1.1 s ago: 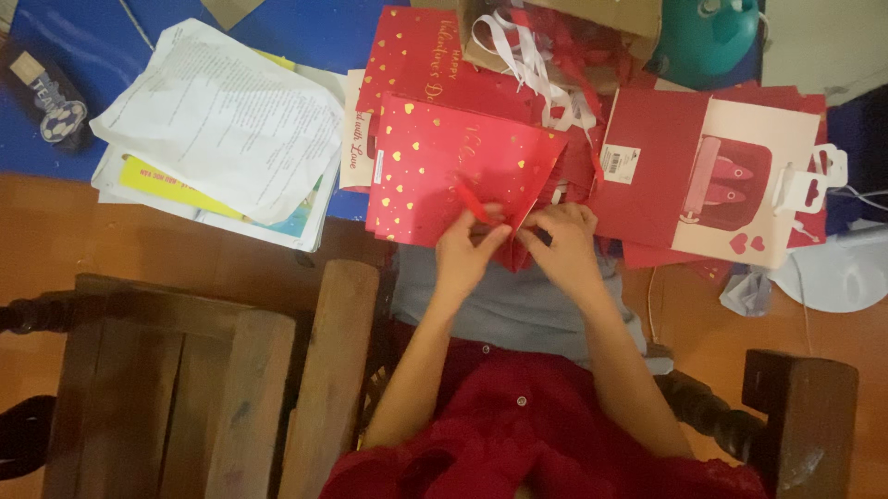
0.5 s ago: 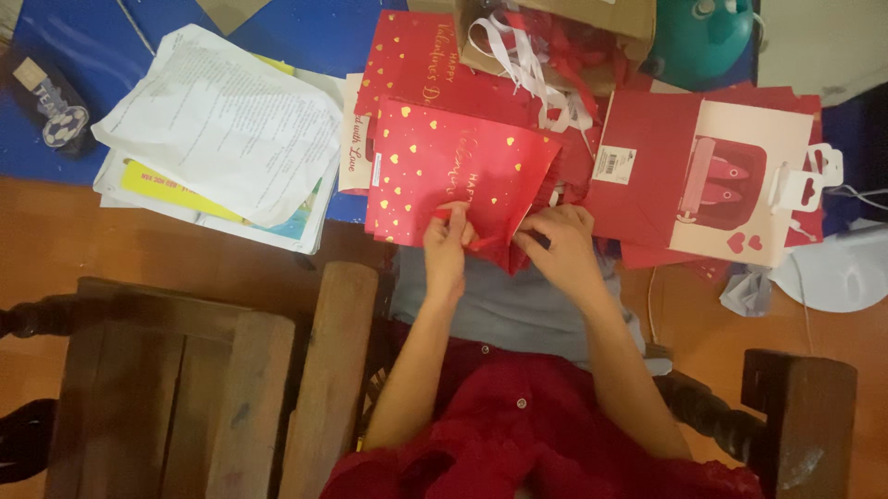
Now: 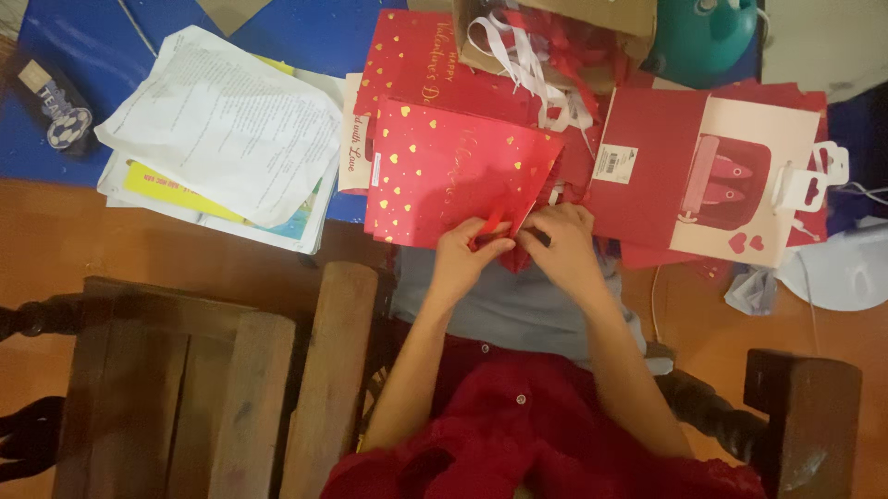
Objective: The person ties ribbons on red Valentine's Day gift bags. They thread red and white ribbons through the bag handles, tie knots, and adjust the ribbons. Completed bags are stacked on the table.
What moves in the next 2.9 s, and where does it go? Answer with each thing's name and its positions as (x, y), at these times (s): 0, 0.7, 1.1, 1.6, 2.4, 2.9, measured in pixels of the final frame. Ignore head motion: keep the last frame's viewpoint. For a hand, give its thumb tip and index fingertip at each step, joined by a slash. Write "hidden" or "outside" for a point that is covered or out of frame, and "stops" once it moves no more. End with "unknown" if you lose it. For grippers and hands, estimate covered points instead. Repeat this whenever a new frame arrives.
red Valentine's gift bag with gold hearts: (461, 182) (456, 185) (449, 191) (458, 193) (460, 206) (454, 220)
red ribbon: (491, 225) (454, 203) (447, 225) (419, 255) (497, 244) (512, 261)
left hand: (510, 243)/(506, 222) (464, 206)/(476, 207) (488, 220)/(492, 220) (449, 261)/(458, 243) (499, 206)/(503, 193) (520, 212)/(519, 203)
right hand: (521, 235)/(521, 230) (516, 232)/(518, 227) (516, 217)/(529, 208) (536, 213)/(549, 214) (540, 226)/(557, 188) (532, 237)/(547, 193)

